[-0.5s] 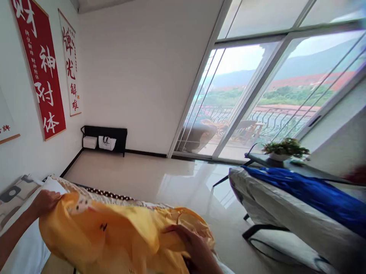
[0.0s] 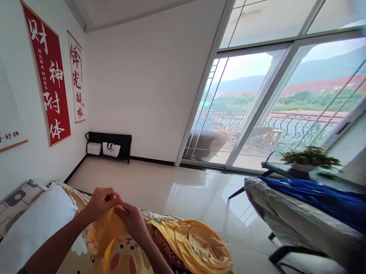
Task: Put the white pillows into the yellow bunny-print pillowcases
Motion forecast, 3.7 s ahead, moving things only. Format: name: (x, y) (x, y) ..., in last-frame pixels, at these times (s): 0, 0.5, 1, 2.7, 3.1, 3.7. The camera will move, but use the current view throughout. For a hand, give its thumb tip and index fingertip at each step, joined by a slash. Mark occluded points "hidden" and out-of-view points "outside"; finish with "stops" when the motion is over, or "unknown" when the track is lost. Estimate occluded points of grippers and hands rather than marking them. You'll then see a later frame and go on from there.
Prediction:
yellow bunny-print pillowcase: (117, 245) (121, 248) (124, 259) (119, 242) (130, 252) (145, 248)
left hand: (118, 199)/(116, 200) (103, 228)/(100, 239) (114, 232)/(114, 229) (107, 222)/(97, 230) (112, 231)/(104, 237) (104, 204)/(108, 206)

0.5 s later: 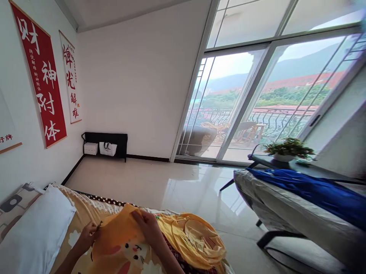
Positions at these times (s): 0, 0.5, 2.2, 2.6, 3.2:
yellow bunny-print pillowcase: (121, 245) (125, 256) (119, 240) (130, 249) (144, 244)
left hand: (102, 227)/(100, 238) (114, 230)/(114, 228) (106, 222)/(96, 229) (111, 230)/(105, 236) (103, 203)/(107, 205)

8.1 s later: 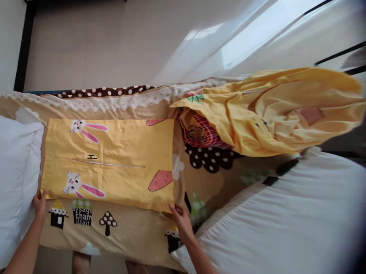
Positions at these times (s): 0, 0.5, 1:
yellow bunny-print pillowcase: (109, 163) (113, 174) (120, 168)
left hand: (46, 189)/(45, 193) (44, 201)/(43, 208) (103, 183)/(103, 174)
right hand: (170, 203)/(170, 203) (185, 218)/(184, 221) (107, 182)/(107, 171)

